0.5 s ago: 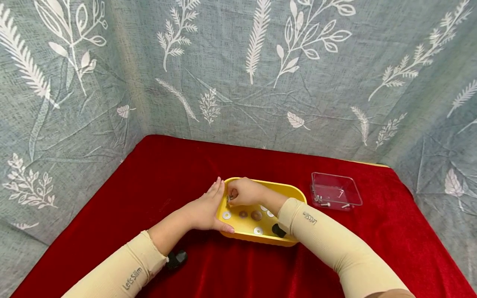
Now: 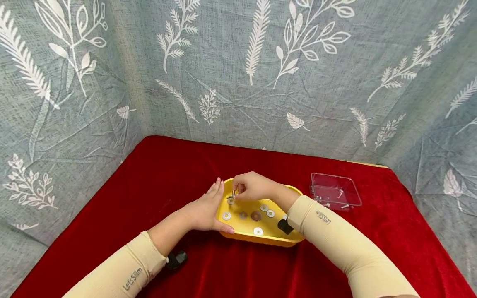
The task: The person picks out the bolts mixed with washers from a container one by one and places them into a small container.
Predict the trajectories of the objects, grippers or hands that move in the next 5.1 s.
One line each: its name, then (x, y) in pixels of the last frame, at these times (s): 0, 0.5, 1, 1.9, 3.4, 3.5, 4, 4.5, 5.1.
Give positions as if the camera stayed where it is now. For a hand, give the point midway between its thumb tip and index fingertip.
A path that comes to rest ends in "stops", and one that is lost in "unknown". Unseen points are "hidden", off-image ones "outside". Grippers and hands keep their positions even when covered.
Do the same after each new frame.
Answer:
silver hex bolt: (234, 194) (245, 182) (269, 176) (317, 172) (317, 187) stops
right hand: (226, 194) (236, 182) (260, 176) (306, 172) (313, 179) (312, 177) (294, 171) (269, 171) (242, 176)

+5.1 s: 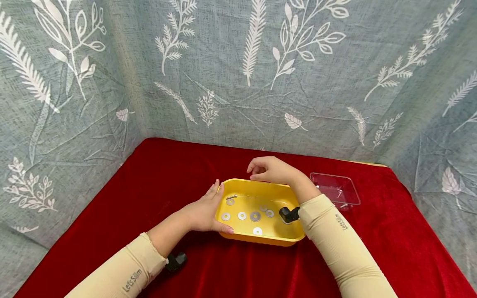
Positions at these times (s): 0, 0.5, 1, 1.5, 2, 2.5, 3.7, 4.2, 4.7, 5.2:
slim silver bolt: (231, 197) (231, 197) (231, 197) (231, 197) (231, 197) (228, 198) (252, 184) (276, 178) (312, 174) (332, 179)
right hand: (240, 176) (229, 186) (225, 199) (228, 205) (220, 205) (219, 208) (242, 187) (266, 182) (298, 177) (319, 181)

